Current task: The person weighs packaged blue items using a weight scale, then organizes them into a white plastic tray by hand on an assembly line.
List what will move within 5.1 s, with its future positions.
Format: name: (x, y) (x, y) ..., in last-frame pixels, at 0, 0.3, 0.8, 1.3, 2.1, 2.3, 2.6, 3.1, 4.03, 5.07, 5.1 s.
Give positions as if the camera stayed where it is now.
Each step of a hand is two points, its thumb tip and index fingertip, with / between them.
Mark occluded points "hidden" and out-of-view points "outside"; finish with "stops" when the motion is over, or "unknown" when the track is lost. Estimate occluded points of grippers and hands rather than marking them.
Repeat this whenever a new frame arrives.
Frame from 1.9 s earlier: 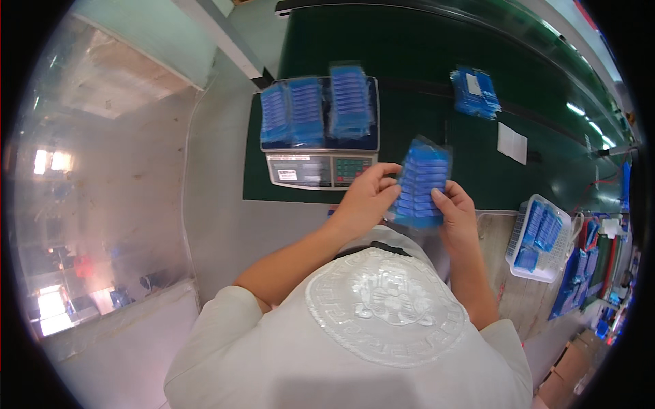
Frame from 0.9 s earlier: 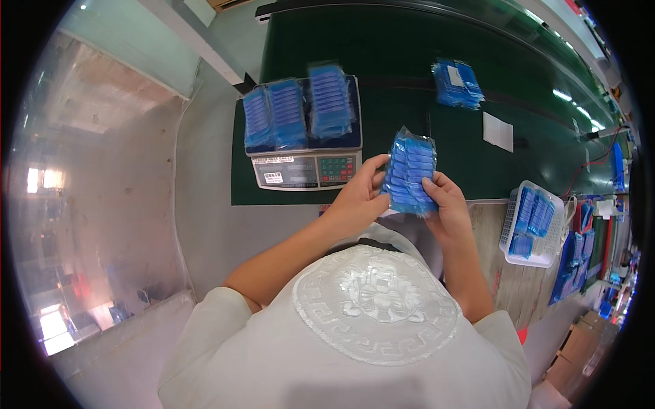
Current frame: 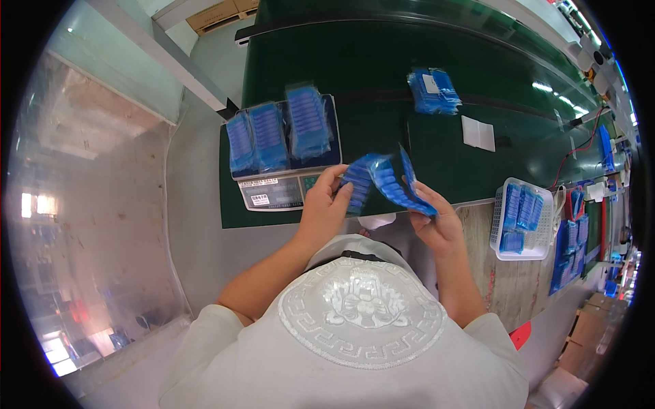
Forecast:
single blue packet: (411, 180) (412, 201) (448, 164) (442, 173) stops
thin bunch of blue packets: (360, 183) (352, 190) (329, 166) (293, 138) hidden hidden hidden hidden hidden hidden hidden
left hand: (351, 188)/(350, 171) (343, 182)/(347, 166) (318, 173)/(318, 159) (287, 145)/(275, 131) (298, 216)/(299, 214) (274, 223)/(274, 221) (245, 227)/(247, 223) (218, 144)/(208, 142) (241, 141)/(241, 139) (249, 140)/(248, 144) (250, 140)/(248, 144)
right hand: (421, 193)/(410, 183) (424, 214)/(409, 201) (453, 170)/(451, 160) (440, 174)/(453, 164) (404, 210)/(406, 200) (397, 206)/(398, 197) (387, 203)/(388, 194) (275, 237)/(257, 206) (232, 169)/(244, 142) (243, 163)/(247, 152) (244, 163)/(247, 152)

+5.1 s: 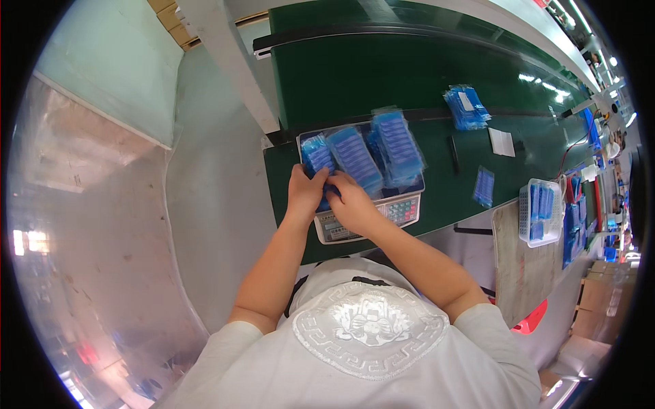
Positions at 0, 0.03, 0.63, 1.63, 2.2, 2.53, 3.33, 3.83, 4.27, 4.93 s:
small stack of blue packets: (320, 162) (321, 161) (319, 160) (336, 140) (350, 144) (355, 145) (352, 144) (351, 137) (359, 141) (468, 191)
stack of blue packets: (354, 160) (354, 160) (354, 160) (354, 160) (359, 170) (359, 174) (349, 174) (344, 169) (352, 173) (436, 218)
tall stack of blue packets: (397, 147) (397, 147) (397, 147) (397, 147) (394, 142) (388, 143) (382, 142) (379, 140) (387, 143) (482, 209)
left hand: (325, 167)/(317, 170) (326, 167)/(317, 171) (319, 166)/(311, 160) (337, 146)/(332, 137) (352, 152)/(330, 139) (358, 155)/(346, 135) (345, 147)/(345, 145) (350, 145)/(347, 140) (355, 148)/(354, 141) (456, 198)/(452, 179)
right hand: (330, 194)/(327, 181) (330, 194)/(327, 181) (328, 195)/(326, 175) (382, 175)/(380, 160) (404, 138)/(409, 128) (389, 148)/(388, 133) (375, 141)/(373, 141) (370, 141)/(380, 142) (380, 144)/(382, 135) (478, 207)/(471, 198)

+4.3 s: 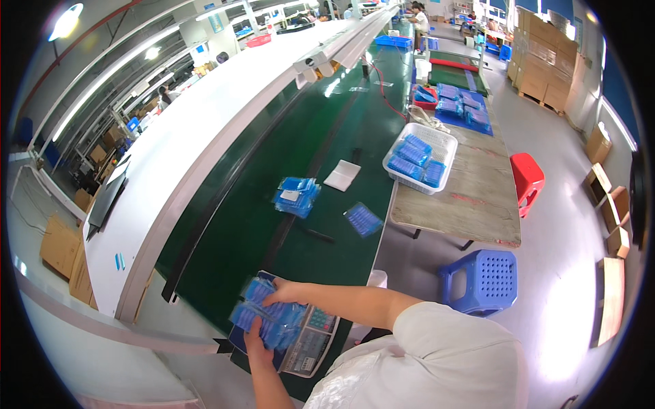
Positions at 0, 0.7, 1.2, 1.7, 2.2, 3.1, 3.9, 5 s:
small stack of blue packets: (249, 318) (311, 280) (452, 218) (480, 199) (486, 197) (498, 209) stops
stack of blue packets: (273, 331) (329, 306) (451, 239) (479, 216) (482, 213) hidden hidden hidden
tall stack of blue packets: (267, 298) (347, 264) (476, 221) (512, 212) (498, 207) (499, 196) (503, 184) hidden
left hand: (258, 318)/(258, 312) (322, 284)/(315, 273) (455, 221)/(449, 218) (480, 203)/(474, 204) (488, 203)/(476, 201) (504, 216)/(499, 221) (413, 256)/(416, 257) (426, 181)/(417, 171)
right hand: (263, 305)/(267, 292) (342, 267)/(348, 257) (473, 219)/(465, 219) (513, 210)/(507, 214) (495, 207)/(499, 211) (500, 202)/(491, 196) (438, 204)/(430, 202) (417, 159)/(413, 159)

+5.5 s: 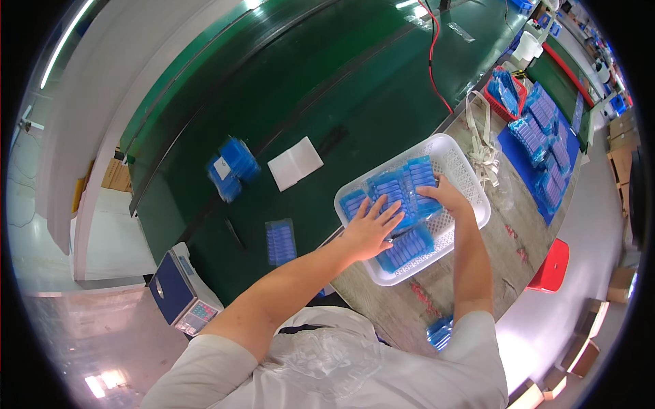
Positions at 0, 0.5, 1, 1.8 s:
bundle of blue packets: (423, 182) (421, 185) (421, 185) (467, 193)
right hand: (418, 189)/(422, 180) (416, 195)/(416, 181) (413, 196)/(417, 180) (464, 201)/(468, 180)

